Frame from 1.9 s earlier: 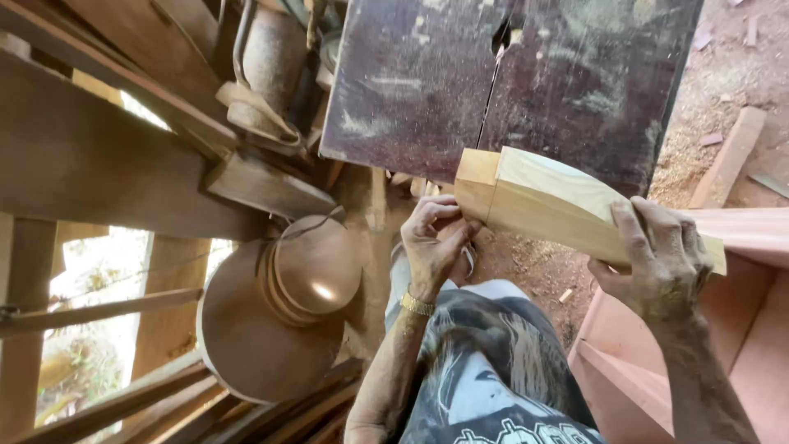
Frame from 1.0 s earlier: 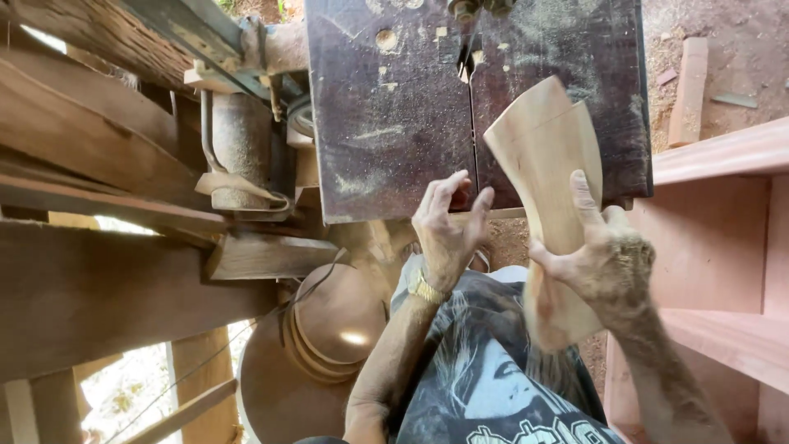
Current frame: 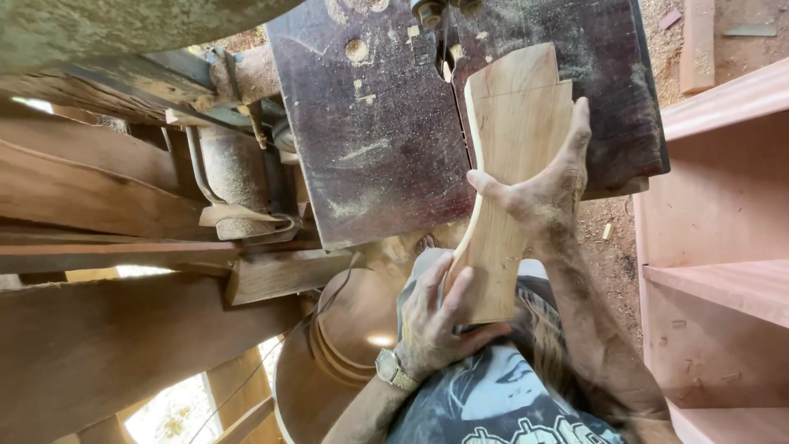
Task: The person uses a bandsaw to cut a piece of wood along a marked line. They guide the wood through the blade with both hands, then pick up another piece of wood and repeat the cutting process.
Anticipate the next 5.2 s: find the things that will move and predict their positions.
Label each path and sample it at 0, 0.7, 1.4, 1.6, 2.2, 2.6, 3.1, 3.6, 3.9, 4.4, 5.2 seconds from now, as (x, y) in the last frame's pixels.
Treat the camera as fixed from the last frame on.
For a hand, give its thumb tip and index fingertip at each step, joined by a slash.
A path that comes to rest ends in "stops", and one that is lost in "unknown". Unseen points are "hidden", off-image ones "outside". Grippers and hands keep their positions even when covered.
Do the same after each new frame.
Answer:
curved light wooden piece: (512, 179) (477, 197) (473, 179) (476, 177) (473, 166) (474, 164) (472, 158) (474, 159) (474, 158) (472, 155) (471, 151)
left hand: (504, 329)/(476, 274) (472, 321)/(436, 265) (477, 310)/(439, 255) (480, 306)/(442, 250) (482, 295)/(443, 239) (480, 293)/(443, 238) (477, 290)/(442, 236) (480, 289)/(444, 233) (479, 289)/(444, 231) (478, 288)/(442, 230) (477, 283)/(442, 226)
right hand: (475, 174)/(590, 97) (441, 198)/(539, 112) (442, 179)/(540, 103) (441, 177)/(541, 99) (442, 172)/(538, 92) (442, 173)/(537, 86) (440, 171)/(534, 86) (440, 170)/(534, 88) (441, 168)/(534, 87) (439, 165)/(534, 79) (438, 160)/(532, 79)

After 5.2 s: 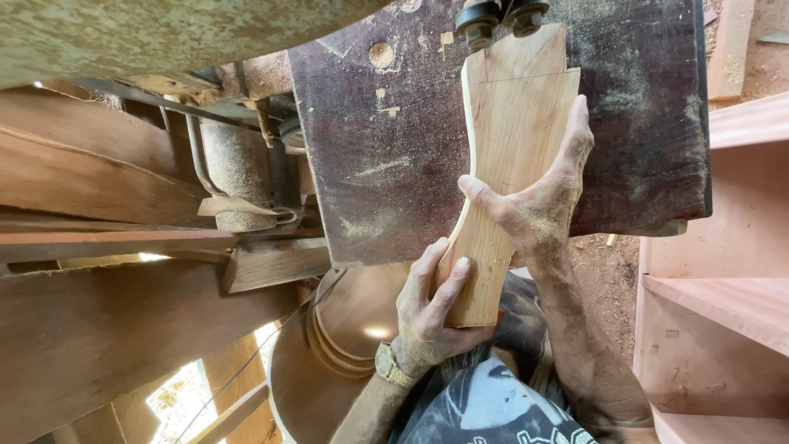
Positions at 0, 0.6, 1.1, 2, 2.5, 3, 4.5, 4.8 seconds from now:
curved light wooden piece: (507, 178) (521, 174) (526, 170) (521, 168) (520, 164) (515, 161) (501, 230) (462, 246)
left hand: (496, 315)/(468, 258) (515, 321)/(487, 260) (526, 322)/(495, 259) (520, 314)/(491, 255) (518, 310)/(487, 248) (510, 305)/(480, 245) (489, 365)/(462, 313) (464, 373)/(428, 326)
right hand: (467, 181)/(586, 104) (482, 181)/(601, 97) (483, 180)/(599, 92) (477, 174)/(599, 88) (477, 169)/(598, 85) (472, 165)/(593, 81) (459, 231)/(585, 164) (419, 254)/(534, 184)

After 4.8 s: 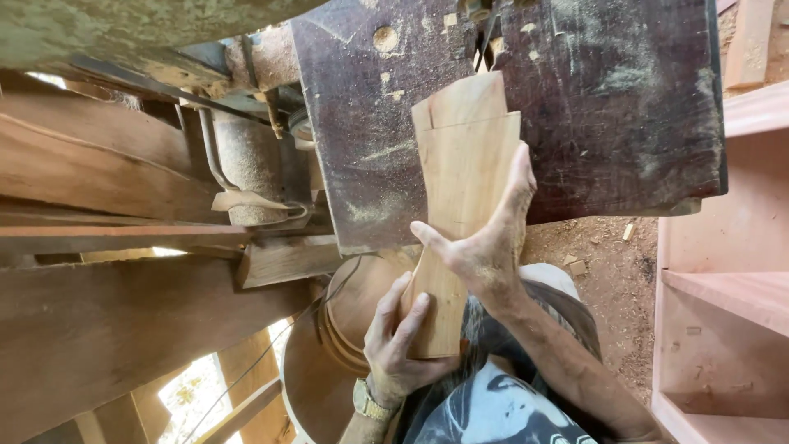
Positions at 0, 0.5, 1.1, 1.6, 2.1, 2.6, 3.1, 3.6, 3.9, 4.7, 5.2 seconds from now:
curved light wooden piece: (459, 216) (446, 195) (444, 182) (443, 179) (441, 179) (442, 178) (442, 179) (439, 179) stops
left hand: (462, 343)/(425, 294) (451, 321)/(414, 269) (451, 312)/(412, 259) (448, 310)/(413, 256) (448, 309)/(409, 256) (448, 306)/(409, 253) (446, 306)/(409, 254) (434, 304)/(400, 253) (434, 302)/(400, 252) (439, 302)/(403, 249) (442, 302)/(406, 250)
right hand: (417, 226)/(528, 148) (408, 199)/(514, 123) (406, 188)/(510, 110) (408, 186)/(510, 105) (403, 185)/(506, 107) (404, 188)/(511, 111) (405, 186)/(510, 110) (399, 188)/(510, 115) (400, 186)/(507, 112) (400, 183)/(508, 107) (402, 182)/(507, 102)

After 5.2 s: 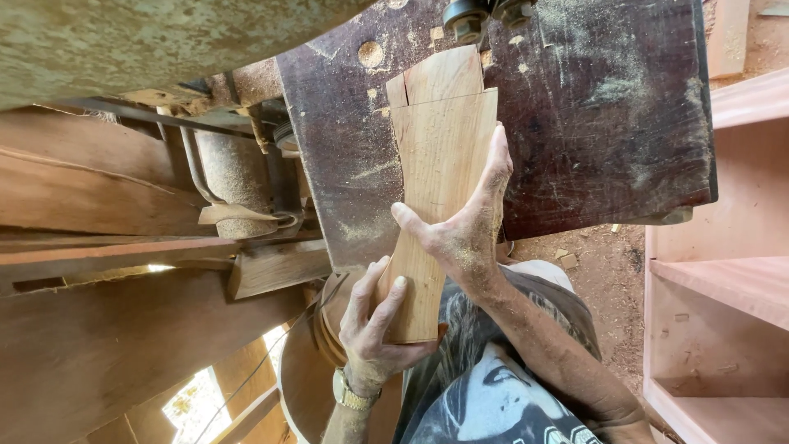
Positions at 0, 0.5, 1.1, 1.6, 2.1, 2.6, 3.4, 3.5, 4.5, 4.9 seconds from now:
curved light wooden piece: (434, 197) (436, 196) (437, 194) (442, 198) (446, 193) (444, 190) (442, 190) (442, 190) (442, 183) (441, 182)
left hand: (442, 327)/(404, 278) (445, 323)/(406, 274) (449, 325)/(409, 274) (457, 327)/(419, 280) (461, 326)/(423, 277) (457, 330)/(419, 273) (459, 323)/(418, 269) stops
right hand: (398, 207)/(504, 126) (400, 204)/(505, 125) (402, 204)/(506, 121) (409, 209)/(509, 122) (411, 204)/(513, 116) (409, 200)/(511, 115) (408, 200)/(509, 114) (407, 198)/(509, 112) (407, 195)/(508, 106) (407, 194)/(508, 105)

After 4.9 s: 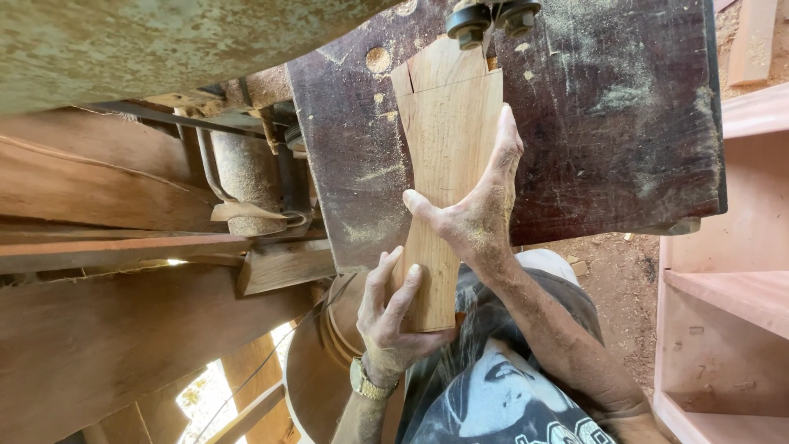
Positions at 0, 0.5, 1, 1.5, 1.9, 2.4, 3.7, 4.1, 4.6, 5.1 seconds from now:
curved light wooden piece: (445, 184) (446, 183) (445, 180) (446, 178) (446, 178) (445, 173) (584, 203) (596, 163) (599, 142) (598, 140)
left hand: (459, 321)/(419, 267) (462, 318)/(423, 267) (465, 318)/(423, 263) (468, 318)/(426, 262) (468, 314)/(425, 260) (463, 309)/(424, 259) (485, 224)/(473, 185) (481, 198)/(473, 160) (482, 199)/(461, 144) (480, 192)/(458, 138)
right hand: (411, 195)/(512, 108) (411, 194)/(513, 107) (410, 192)/(513, 103) (410, 189)/(511, 99) (411, 188)/(511, 100) (410, 183)/(510, 97) (583, 247)/(592, 159) (547, 211)/(560, 113) (555, 191)/(559, 89) (550, 189)/(554, 86)

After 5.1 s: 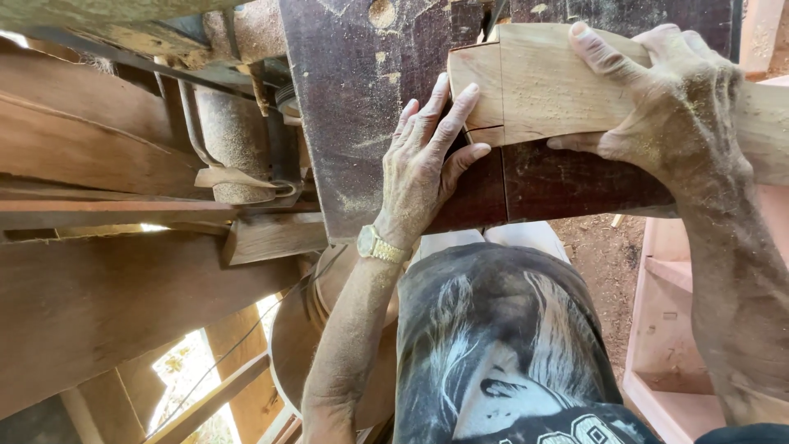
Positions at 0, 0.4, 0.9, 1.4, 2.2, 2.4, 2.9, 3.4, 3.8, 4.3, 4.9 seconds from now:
curved light wooden piece: (616, 94) (615, 91) (624, 87) (621, 84) (617, 83) (615, 82) (617, 80) (618, 78) (616, 95) (611, 91) (608, 87)
left hand: (489, 151)/(472, 89) (486, 146)/(468, 84) (485, 143)/(466, 81) (485, 139)/(466, 76) (484, 142)/(463, 80) (483, 138)/(459, 75) (484, 137)/(462, 76) (482, 133)/(460, 72) (488, 158)/(460, 101) (483, 152)/(458, 96) (484, 149)/(456, 94)
right hand: (559, 151)/(575, 35) (555, 143)/(576, 36) (552, 149)/(576, 27) (550, 147)/(579, 25) (548, 148)/(573, 24) (548, 149)/(571, 22) (550, 146)/(575, 20) (550, 144)/(576, 19) (552, 161)/(576, 40) (548, 157)/(573, 32) (546, 155)/(568, 30)

